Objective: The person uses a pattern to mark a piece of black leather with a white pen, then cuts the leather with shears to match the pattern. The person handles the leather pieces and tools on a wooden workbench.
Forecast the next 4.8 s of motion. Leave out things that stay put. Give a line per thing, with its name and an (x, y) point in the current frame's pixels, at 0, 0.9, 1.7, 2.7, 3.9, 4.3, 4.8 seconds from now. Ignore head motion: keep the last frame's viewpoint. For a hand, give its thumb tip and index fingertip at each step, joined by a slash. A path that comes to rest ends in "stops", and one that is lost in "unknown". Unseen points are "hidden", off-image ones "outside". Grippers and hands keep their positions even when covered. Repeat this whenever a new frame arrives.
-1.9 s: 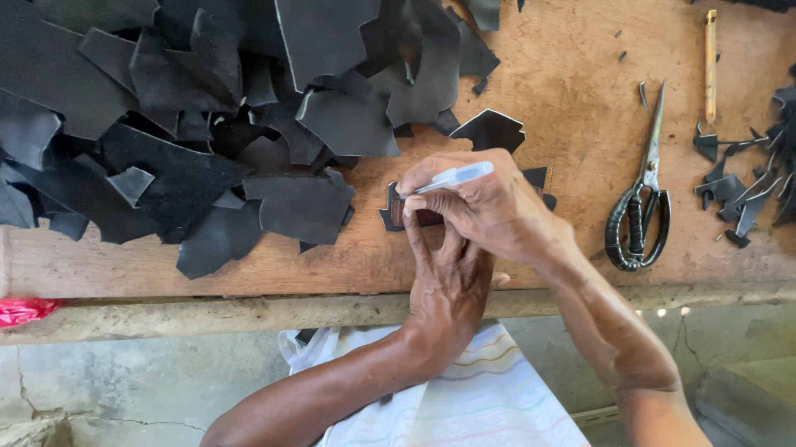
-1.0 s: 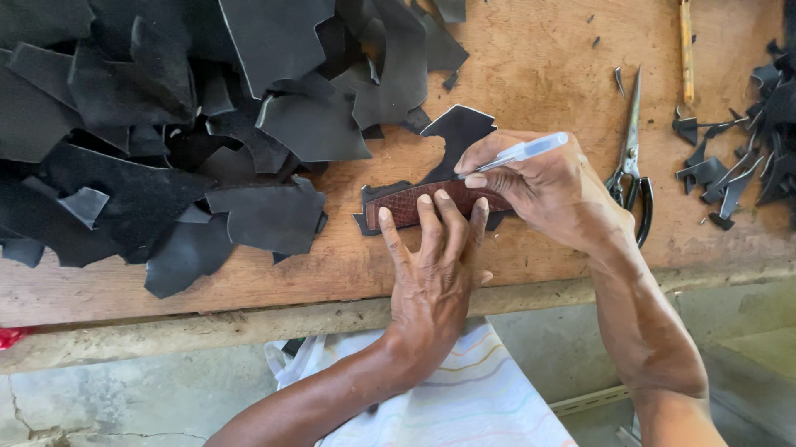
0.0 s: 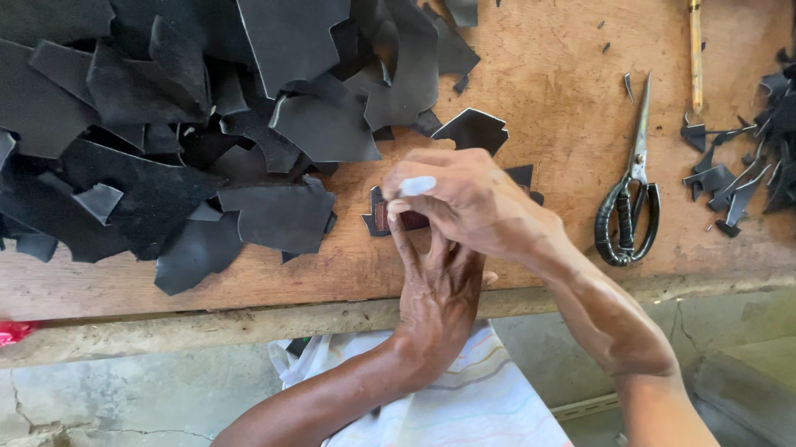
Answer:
white pen: (414, 187) (441, 176) (444, 177) (528, 163) (570, 164) (587, 169) (628, 160)
brown textured pattern strip: (410, 219) (414, 218) (408, 218) (445, 199) (468, 195) (474, 193) (481, 192)
left hand: (470, 283)/(479, 229) (478, 282)/(486, 227) (476, 283)/(489, 224) (493, 270)/(491, 204) (513, 265)/(515, 196) (518, 263)/(524, 191) (520, 262)/(527, 189)
right hand: (398, 204)/(398, 193) (402, 204)/(396, 193) (399, 204)/(395, 191) (473, 186)/(467, 173) (535, 177)/(537, 164) (545, 178)/(547, 168) (567, 169)/(565, 160)

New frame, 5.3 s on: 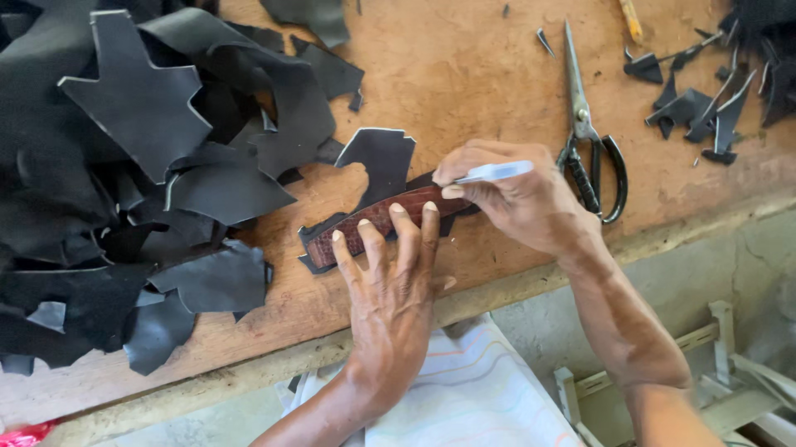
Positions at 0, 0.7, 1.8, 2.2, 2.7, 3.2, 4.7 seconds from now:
white pen: (491, 173) (536, 165) (561, 187) (572, 208) (492, 248) (488, 252) (477, 246)
brown textured pattern strip: (386, 219) (397, 219) (432, 210) (450, 209) (438, 207) (438, 209) (421, 212)
left hand: (451, 279)/(430, 207) (458, 279)/(439, 206) (406, 278)/(436, 204) (389, 256)/(446, 206) (378, 245)/(438, 216) (380, 237)/(436, 215) (364, 239)/(426, 216)
right hand: (455, 186)/(449, 176) (491, 194)/(493, 182) (505, 212)/(506, 200) (504, 220)/(503, 210) (453, 249)/(448, 240) (442, 253)/(441, 243) (422, 254)/(422, 244)

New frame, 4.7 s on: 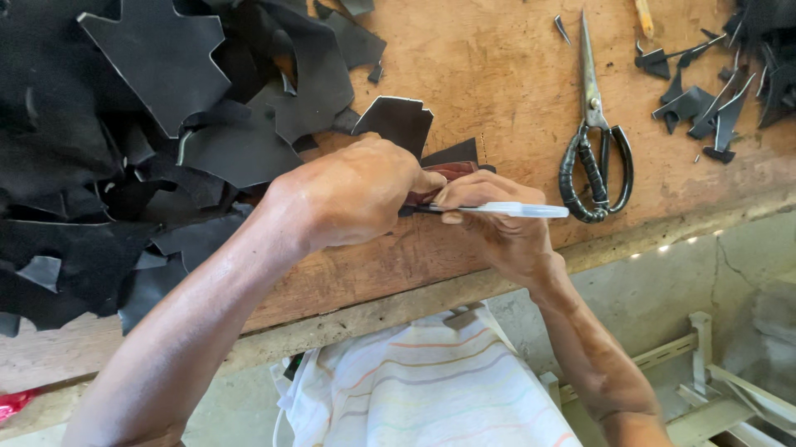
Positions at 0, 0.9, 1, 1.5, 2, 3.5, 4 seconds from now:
white pen: (500, 210) (493, 215) (492, 218) (488, 218) (471, 206) (475, 218) (453, 230)
brown textured pattern strip: (445, 174) (448, 170) (449, 170) (450, 172) (399, 202) stops
left hand: (386, 198)/(448, 180) (387, 200)/(441, 187) (389, 198)/(438, 189) (387, 202)/(436, 190) (380, 196)/(444, 189) (375, 198)/(430, 193) (378, 204)/(429, 198)
right hand: (442, 218)/(444, 206) (436, 218)/(439, 204) (435, 217)/(438, 204) (429, 221)/(434, 208) (423, 215)/(422, 203) (426, 216)/(415, 209) (409, 228)/(396, 221)

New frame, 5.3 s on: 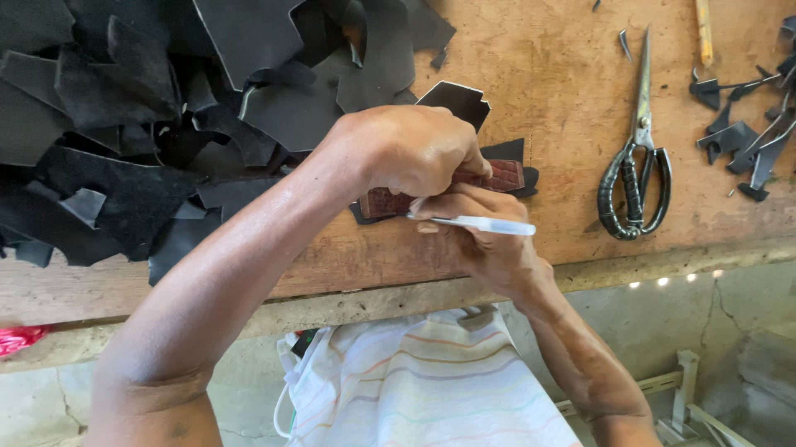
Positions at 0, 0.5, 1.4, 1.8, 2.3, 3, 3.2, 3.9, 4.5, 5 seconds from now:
white pen: (475, 223) (514, 220) (581, 210) (626, 189) (637, 168) (395, 173) (364, 183) (348, 192) (358, 175) (482, 144)
brown textured pattern strip: (455, 184) (456, 186) (489, 183) (482, 176) (458, 183) (496, 182) (488, 181) (484, 180) (485, 180) (402, 193)
left hand: (432, 183)/(484, 181) (439, 180)/(489, 180) (448, 186)/(494, 176) (469, 225)/(495, 173) (509, 254)/(502, 179) (464, 280)/(470, 224) (457, 281)/(461, 226) (459, 278)/(464, 222) (461, 279)/(468, 226) (487, 256)/(472, 183)
right hand: (446, 219)/(420, 207) (468, 209)/(457, 202) (516, 206)/(521, 197) (554, 192)/(561, 183) (568, 179)/(572, 171) (375, 219)/(372, 201) (346, 224)/(342, 202) (342, 211)/(334, 200) (339, 198)/(335, 186) (440, 168)/(437, 154)

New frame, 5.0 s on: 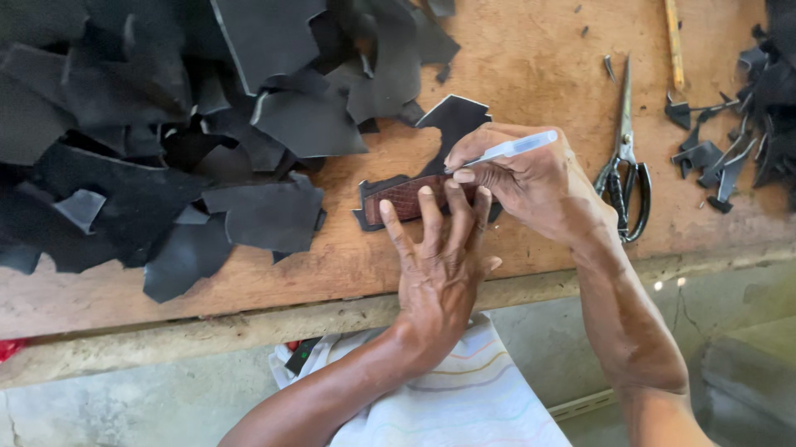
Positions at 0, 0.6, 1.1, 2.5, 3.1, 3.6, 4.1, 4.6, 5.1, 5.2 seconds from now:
white pen: (504, 151) (568, 150) (620, 158) (630, 73) (611, 71) (618, 136) (561, 144) (550, 153) (539, 173) (529, 181)
brown textured pattern strip: (417, 199) (470, 188) (489, 186) (629, 142) (624, 73) (619, 5) stops
left hand: (494, 261)/(482, 191) (509, 259)/(498, 187) (515, 256)/(510, 184) (475, 208)/(512, 117) (475, 204)/(485, 185) (462, 209)/(480, 184) (457, 207)/(474, 181) stops
right hand: (459, 175)/(457, 161) (514, 167)/(515, 155) (558, 166)/(561, 160) (650, 147)/(650, 124) (622, 112)/(639, 91) (541, 155)/(552, 146) (499, 160)/(513, 150) (494, 164)/(507, 157) (487, 187)/(495, 178) (485, 191)/(492, 181)

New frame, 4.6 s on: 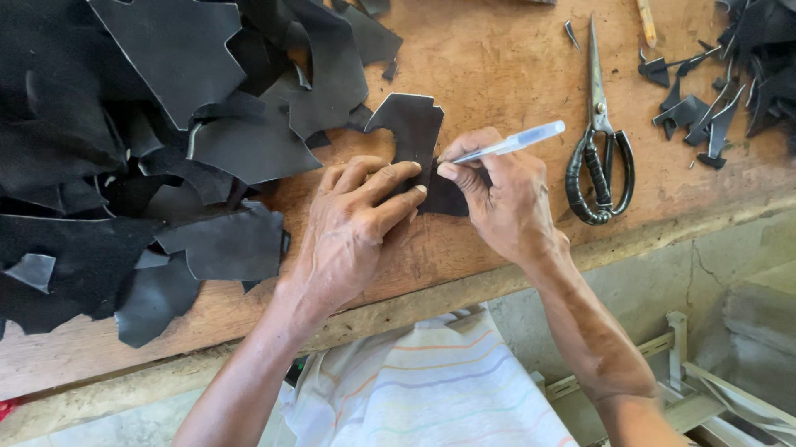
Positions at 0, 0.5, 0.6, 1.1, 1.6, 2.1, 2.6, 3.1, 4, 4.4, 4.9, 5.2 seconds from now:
white pen: (504, 145) (496, 167) (487, 177) (530, 94) (484, 46) stops
black-handled shears: (599, 119) (599, 119) (599, 119) (599, 119) (599, 119) (632, 122) (672, 157) (620, 214) (520, 259) (534, 250) (533, 255) (527, 249)
large curved black leather piece: (413, 129) (412, 130) (412, 129) (413, 133) (373, 136) (367, 129) stops
small black leather piece: (445, 195) (445, 195) (445, 195) (445, 195) (445, 195) (494, 181) (500, 179) (464, 132) (453, 143) (466, 165) (470, 156) (473, 158)
left hand: (409, 221)/(421, 192) (408, 220)/(418, 192) (407, 220)/(417, 192) (414, 230)/(422, 196) (394, 230)/(397, 195) (474, 207)/(473, 155) (479, 196)/(495, 149) (476, 144)/(471, 117) (472, 161)/(449, 106) (457, 165)/(442, 121) (479, 164)/(460, 118) (485, 167)/(464, 121)
right hand: (441, 169)/(453, 160) (438, 193)/(444, 183) (436, 198)/(441, 187) (457, 140)/(469, 129) (529, 103)/(551, 99) (602, 192)/(641, 166) (651, 210)/(640, 182) (579, 260)/(572, 244) (505, 315)/(493, 299) (516, 307)/(506, 296) (513, 313)/(502, 293) (503, 306)/(502, 290)

